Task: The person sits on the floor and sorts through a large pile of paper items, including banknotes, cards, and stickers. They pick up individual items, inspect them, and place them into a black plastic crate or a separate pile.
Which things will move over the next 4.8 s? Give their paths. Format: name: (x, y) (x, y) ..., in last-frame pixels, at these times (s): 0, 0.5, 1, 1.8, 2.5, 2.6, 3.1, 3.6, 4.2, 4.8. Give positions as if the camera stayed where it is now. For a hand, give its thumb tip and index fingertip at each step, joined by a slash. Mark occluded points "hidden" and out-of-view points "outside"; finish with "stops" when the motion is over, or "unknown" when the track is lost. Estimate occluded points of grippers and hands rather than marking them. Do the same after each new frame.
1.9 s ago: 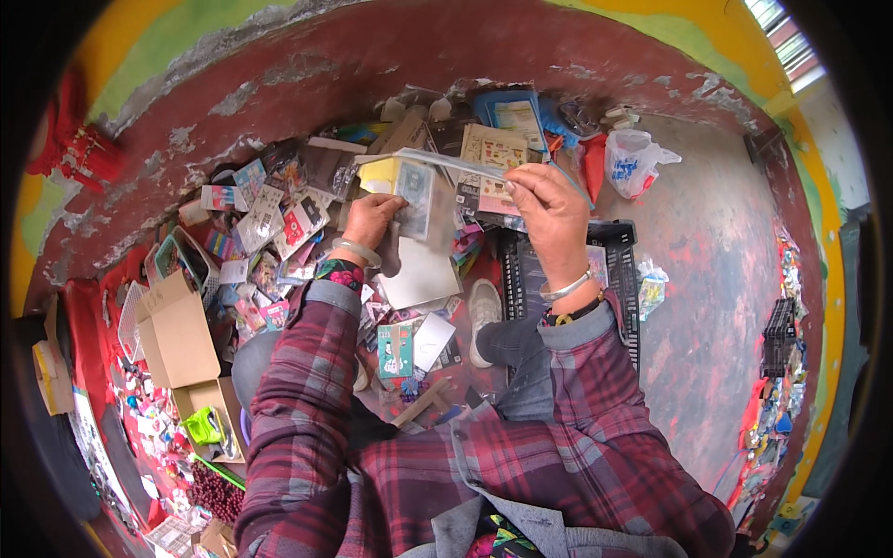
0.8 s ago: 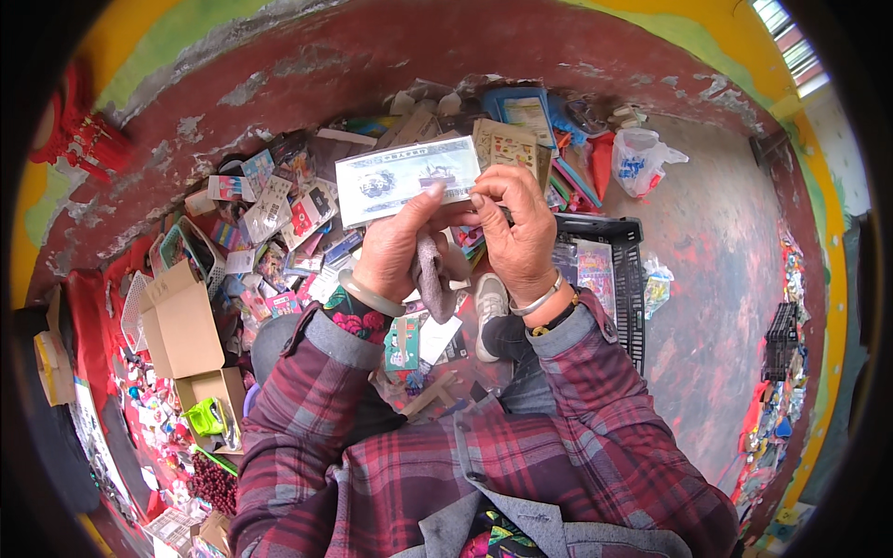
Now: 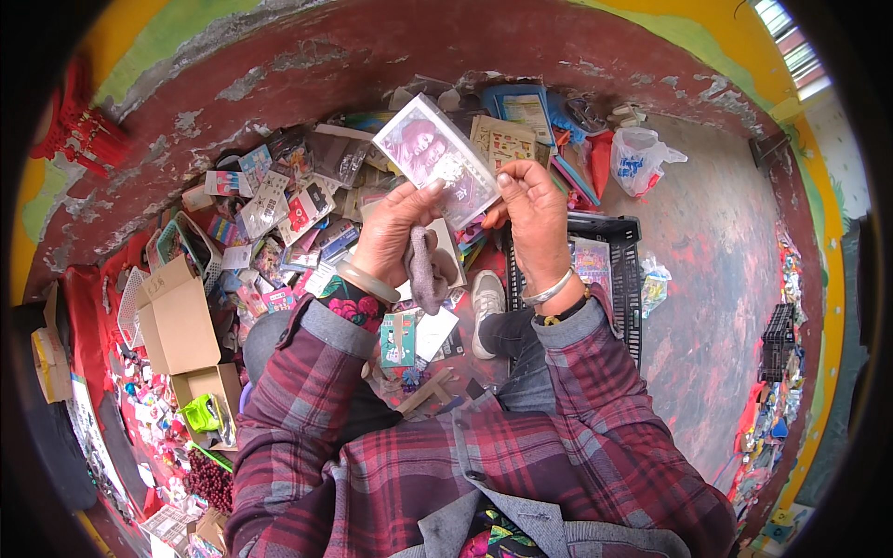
accordion-folded strip of play banknotes: (437, 160) (462, 192) (479, 221) (490, 211) (491, 198) (489, 199) (472, 193) (478, 188) (479, 197) (473, 241)
clear plastic sleeve: (437, 160) (462, 192) (479, 221) (490, 211) (491, 198) (489, 199) (472, 193) (478, 188) (479, 197) (473, 241)
grey-mauve cloth rag: (426, 271) (421, 279) (421, 288) (412, 291) (413, 284) (413, 283) (402, 275) (397, 270) (397, 258) (394, 262)
left hand: (431, 185)/(440, 187) (451, 212)/(459, 216) (468, 235)/(468, 242) (457, 218)/(461, 235) (450, 225)/(450, 232) (449, 225)/(446, 233) (420, 205)/(427, 203) (413, 183)/(417, 209) (421, 191)/(420, 169) (430, 215)/(431, 215)
right hand: (503, 174)/(497, 175) (499, 171)/(492, 160) (507, 175)/(502, 186) (526, 174)/(517, 172) (540, 166)/(530, 163) (538, 167)/(529, 164) (533, 172)/(515, 165) (533, 181)/(527, 182) (535, 175)/(525, 186) (510, 194)/(510, 185)

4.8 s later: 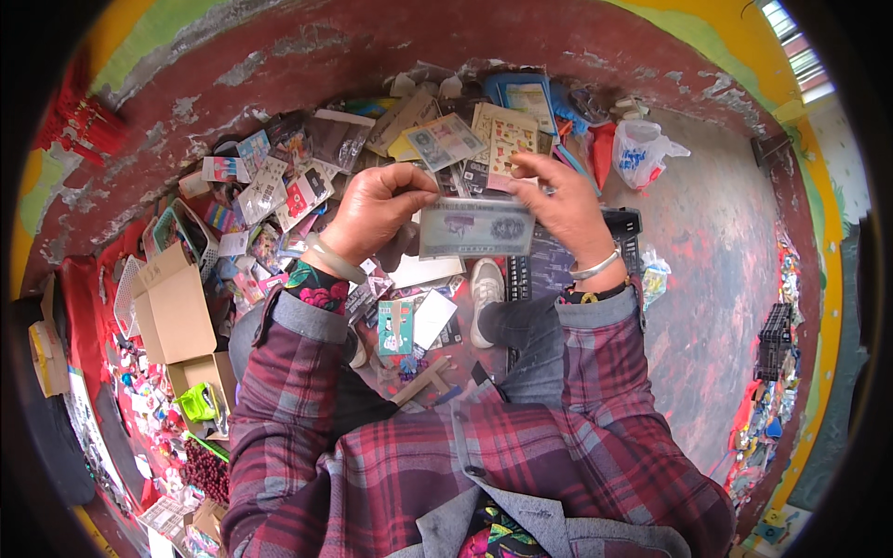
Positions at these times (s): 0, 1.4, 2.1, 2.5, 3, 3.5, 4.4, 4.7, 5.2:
accordion-folded strip of play banknotes: (476, 226) (455, 189) (473, 241) (477, 254) (480, 263) (466, 227) (453, 230) (453, 233) (475, 230)
clear plastic sleeve: (476, 226) (455, 189) (473, 241) (477, 254) (480, 263) (466, 227) (453, 230) (453, 233) (475, 230)
grey-mauve cloth rag: (395, 247) (415, 272) (413, 270) (407, 271) (390, 274) (393, 252) (409, 270) (403, 274) (418, 290)
left hand: (432, 199)/(433, 199) (448, 201)/(460, 214) (441, 210)/(452, 221) (440, 210)/(450, 225) (436, 217)/(443, 238) (408, 170)/(414, 182) (446, 212)/(458, 201) (444, 215)/(461, 202) (460, 222)/(465, 211)
right hand: (515, 179)/(515, 171) (463, 217)/(471, 195) (465, 213)/(462, 213) (465, 216)/(459, 219) (463, 227)/(456, 227) (475, 194)/(466, 195) (499, 179)/(490, 179) (500, 181)/(488, 180) (485, 185)/(478, 190)

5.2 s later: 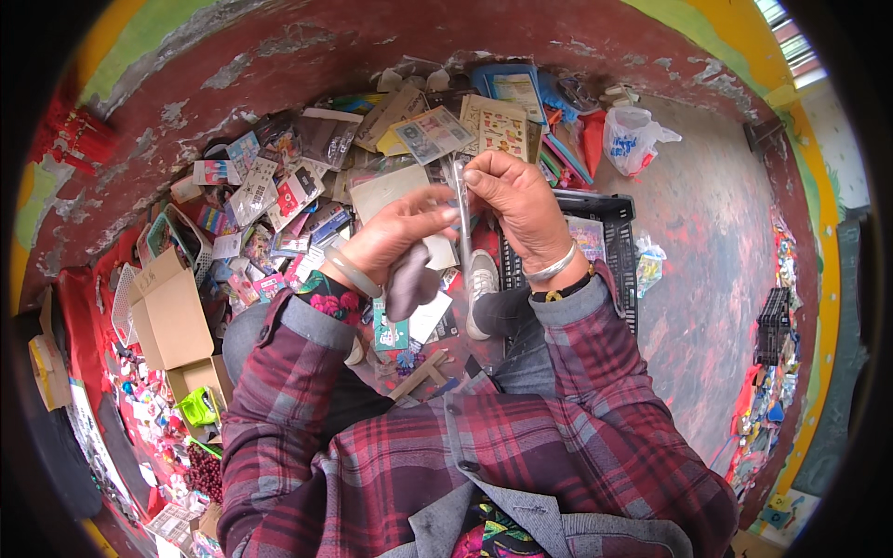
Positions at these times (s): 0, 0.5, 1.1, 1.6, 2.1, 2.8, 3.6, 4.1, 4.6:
accordion-folded strip of play banknotes: (463, 219) (466, 243) (458, 249) (432, 242) (438, 230) (433, 253) (420, 244) (420, 241) (428, 232)
clear plastic sleeve: (463, 219) (466, 243) (457, 246) (433, 240) (438, 230) (433, 251) (421, 240) (420, 241) (428, 232)
grey-mauve cloth rag: (409, 282) (420, 266) (401, 272) (381, 268) (389, 257) (383, 273) (377, 266) (378, 266) (393, 268)
left hand: (448, 211)/(453, 200) (450, 210)/(459, 192) (437, 223)/(446, 215) (417, 212)/(428, 205) (418, 197)/(429, 188) (434, 234)/(438, 233) (424, 217)/(433, 206) (422, 227)/(429, 209) (424, 237)/(427, 216)
right hand: (471, 173)/(465, 178) (454, 185)/(461, 186) (454, 201)/(455, 200) (472, 179)/(469, 192) (452, 182)/(464, 180) (466, 191)/(472, 194) (466, 179)/(474, 174) (469, 188)/(464, 176) (457, 214)/(452, 206)

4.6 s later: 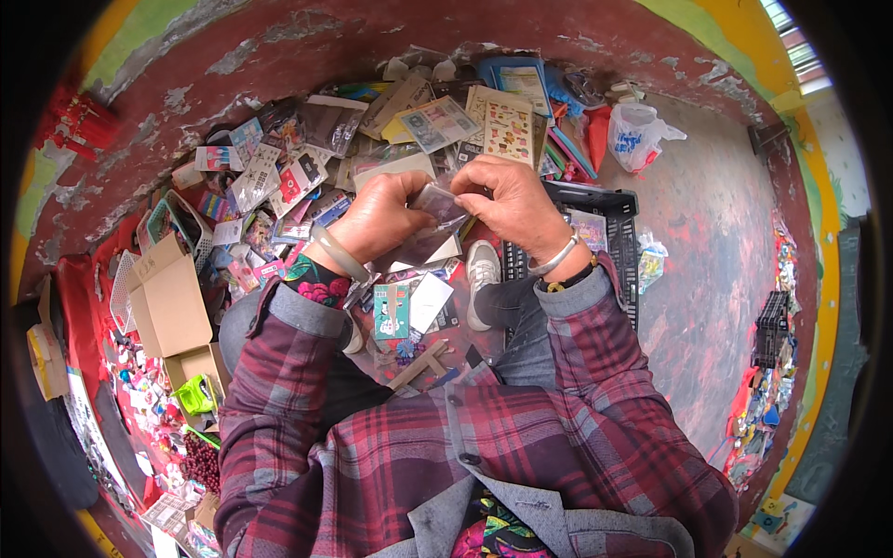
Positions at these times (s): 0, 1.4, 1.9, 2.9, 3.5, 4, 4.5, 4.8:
accordion-folded strip of play banknotes: (434, 218) (470, 157) (495, 126) (439, 167) (424, 144) (434, 148) (437, 171) (441, 160)
clear plastic sleeve: (434, 218) (390, 179) (359, 161) (370, 162) hidden hidden hidden hidden
grey-mauve cloth rag: (398, 254) (346, 226) (330, 217) (403, 243) (414, 236) (420, 237) (415, 235) (403, 230)
left hand: (430, 223)/(433, 202) (369, 161)/(367, 167) (334, 161)/(327, 163) (426, 174)/(437, 173) (430, 152)/(440, 153) (422, 153)/(437, 151) (426, 156)/(429, 145) (406, 157)/(421, 153)
right hand: (464, 200)/(459, 192) (520, 147)/(516, 144) (551, 131)/(545, 127) (461, 147)/(450, 144) (437, 183)/(433, 163) (435, 187)/(441, 150) (446, 171)/(432, 159) (485, 145)/(467, 141)

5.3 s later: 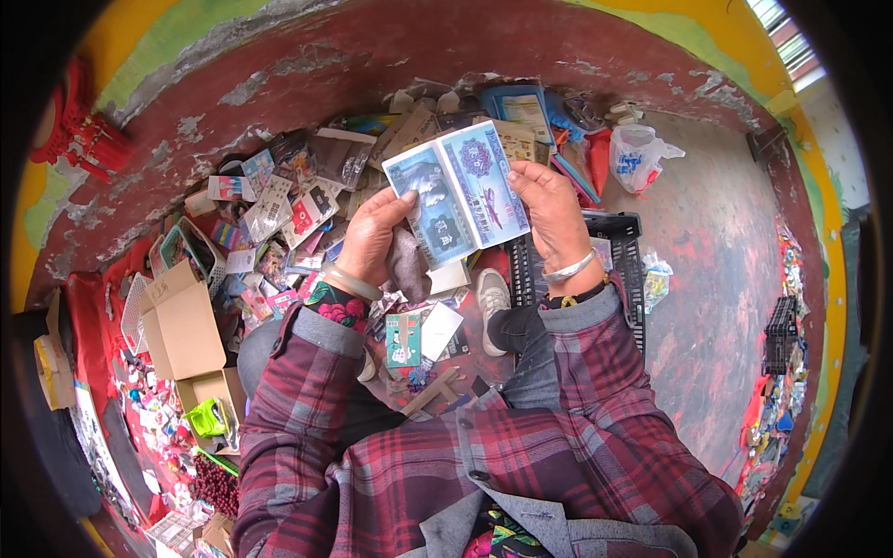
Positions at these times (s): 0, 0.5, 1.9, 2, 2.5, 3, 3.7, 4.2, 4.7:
accordion-folded strip of play banknotes: (456, 194) (457, 193) (437, 212) (448, 201) (459, 197) (461, 194) (463, 196) (465, 192) (481, 172)
grey-mauve cloth rag: (406, 265) (405, 267) (405, 274) (400, 269) (387, 265) (386, 264) (391, 267) (388, 265) (382, 260)
left hand: (411, 193)/(427, 188) (408, 197)/(424, 187) (424, 208)/(431, 190) (419, 207)/(426, 190) (412, 207)/(419, 193) (408, 208)/(415, 187) (413, 211)/(419, 190) (408, 205)/(417, 194) (390, 188)/(396, 187)
right hand: (510, 174)/(498, 167) (510, 172)/(495, 165) (477, 189)/(467, 188) (497, 175)/(481, 182) (524, 171)/(509, 175) (529, 172)/(514, 170) (525, 172)/(513, 170) (529, 169)/(518, 162) (532, 162)/(527, 157)

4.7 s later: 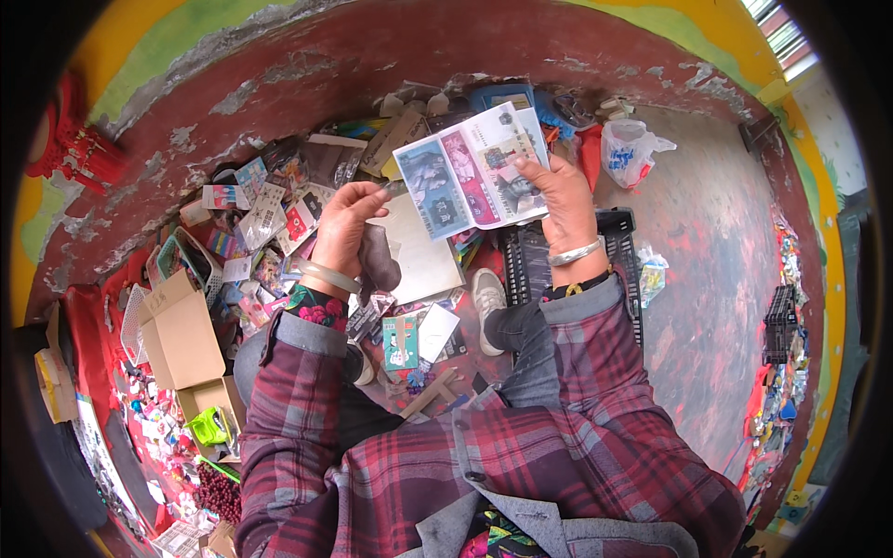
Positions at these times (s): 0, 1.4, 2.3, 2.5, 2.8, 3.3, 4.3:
grey-mauve cloth rag: (375, 262) (352, 260) (328, 260) (324, 261) (328, 263) (326, 262) (334, 258)
right hand: (520, 160)/(515, 156) (580, 144)/(567, 150) (616, 150)/(606, 152) (616, 151)/(605, 151) (613, 151)/(604, 150) (612, 150)/(600, 150) (602, 149)/(589, 149)

